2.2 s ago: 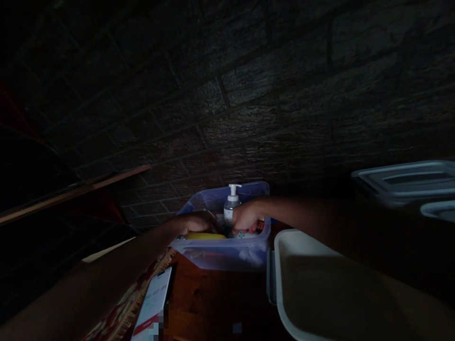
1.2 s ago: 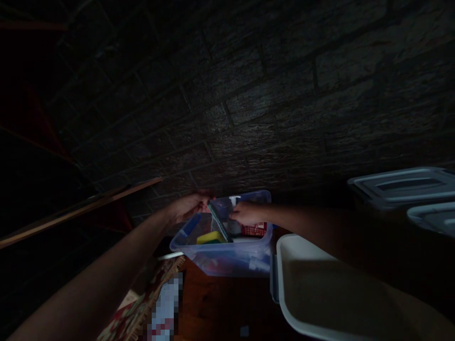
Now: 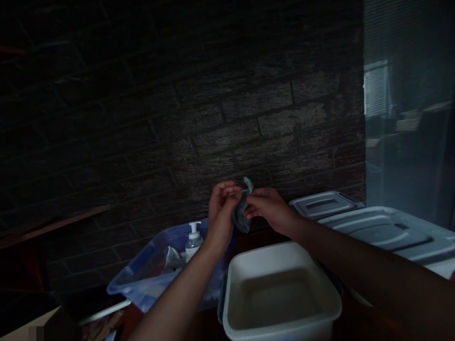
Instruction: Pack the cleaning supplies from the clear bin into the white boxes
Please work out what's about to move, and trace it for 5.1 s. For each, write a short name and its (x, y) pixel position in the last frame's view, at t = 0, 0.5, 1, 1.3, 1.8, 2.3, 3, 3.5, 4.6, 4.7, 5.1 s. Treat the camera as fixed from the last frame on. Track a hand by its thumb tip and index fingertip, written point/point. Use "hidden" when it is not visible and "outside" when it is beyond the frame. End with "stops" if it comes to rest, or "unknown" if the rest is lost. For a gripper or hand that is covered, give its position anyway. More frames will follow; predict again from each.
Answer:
teal woven cleaning cloth: (242, 208) (248, 204) (245, 210) (244, 216) (242, 229) (249, 224) (256, 218) (261, 208) (263, 232) (264, 233) (260, 232)
left hand: (241, 195)/(237, 186) (230, 202)/(234, 202) (213, 201)/(217, 206) unknown
right hand: (243, 199)/(243, 203) (269, 190)/(267, 193) (279, 184)/(276, 187) (265, 204)/(266, 193) (250, 246)/(250, 244) (249, 237)/(251, 236) (271, 207)/(273, 212) (310, 170)/(307, 171) (283, 185)/(292, 196) (283, 183)/(294, 199) (285, 181)/(285, 188)

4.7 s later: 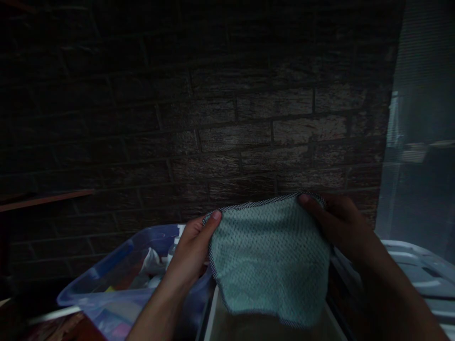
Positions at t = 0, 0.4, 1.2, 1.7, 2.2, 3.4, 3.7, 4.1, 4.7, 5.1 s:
teal woven cleaning cloth: (270, 260) (265, 257) (270, 248) (269, 247) (266, 254) (263, 250) (263, 249) (263, 258) (261, 269) (258, 287)
left hand: (222, 215)/(225, 231) (216, 213)/(218, 215) (213, 210)/(221, 210) (207, 209)/(213, 215) (203, 216)/(201, 223) (205, 215)/(203, 211) (206, 215)/(202, 212) (217, 231)/(211, 217) (233, 225)/(234, 223) (259, 258)/(258, 226)
right hand: (301, 199)/(310, 220) (303, 196)/(300, 205) (314, 188)/(316, 201) (307, 191)/(309, 200) (304, 195)/(307, 207) (305, 195)/(307, 207) (305, 196)/(308, 205) (301, 197)/(303, 205) (280, 216)/(284, 200) (262, 233)/(263, 247)

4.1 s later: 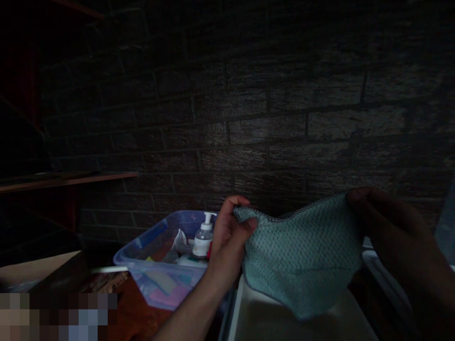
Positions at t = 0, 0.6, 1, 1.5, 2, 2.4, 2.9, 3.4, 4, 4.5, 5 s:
teal woven cleaning cloth: (301, 258) (298, 269) (295, 287) (312, 258) (308, 252) (269, 286) (299, 295) (316, 260) (291, 241) (317, 253) (324, 266)
left hand: (251, 222)/(246, 206) (268, 218)/(268, 216) (296, 256)/(293, 223) (263, 216)/(260, 224) (251, 212)/(247, 221) (267, 217)/(275, 214) (272, 222)/(284, 208) (263, 229)/(268, 221) (238, 200)/(237, 196) (246, 214)/(247, 204) (254, 212)/(257, 215)
right hand: (349, 197)/(348, 207) (321, 216)/(323, 199) (300, 230)/(298, 246) (345, 200)/(351, 221) (345, 211)/(351, 230) (309, 327)/(289, 284) (289, 245)/(286, 243) (344, 198)/(342, 204) (348, 198)/(350, 216) (380, 187)/(382, 198) (379, 189)/(379, 203)

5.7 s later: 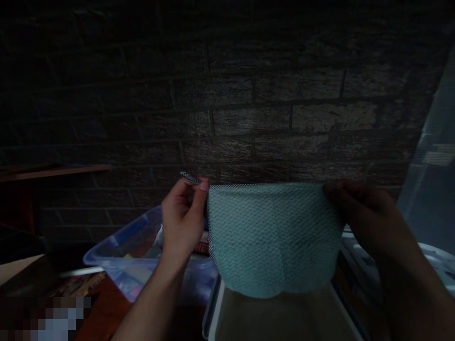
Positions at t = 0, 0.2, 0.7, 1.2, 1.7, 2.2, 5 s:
teal woven cleaning cloth: (274, 239) (274, 242) (288, 258) (297, 270) (285, 287) outside (271, 336)
left hand: (210, 185)/(210, 183) (217, 187)/(217, 186) (239, 211)/(231, 192) (278, 269)/(280, 258) (268, 288)/(268, 286) unknown
right hand: (326, 188)/(327, 201) (320, 195)/(323, 207) (325, 187)/(325, 201) (290, 233)/(280, 232) (301, 251)/(279, 248) (307, 270)/(273, 253) (305, 329)/(295, 323)

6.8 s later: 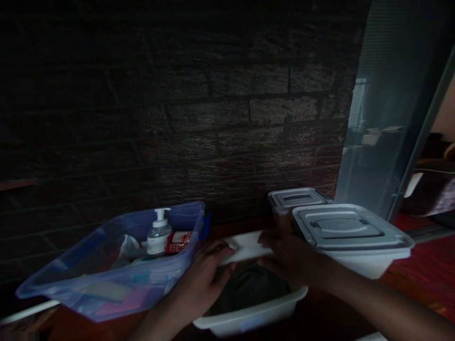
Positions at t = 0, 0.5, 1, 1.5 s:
left hand: (232, 264)/(239, 256) (239, 237)/(245, 235) (237, 242)/(244, 236) (240, 247)/(243, 232)
right hand: (261, 261)/(259, 244) (254, 236)/(250, 227) (259, 236)/(249, 232) (259, 236)/(250, 233)

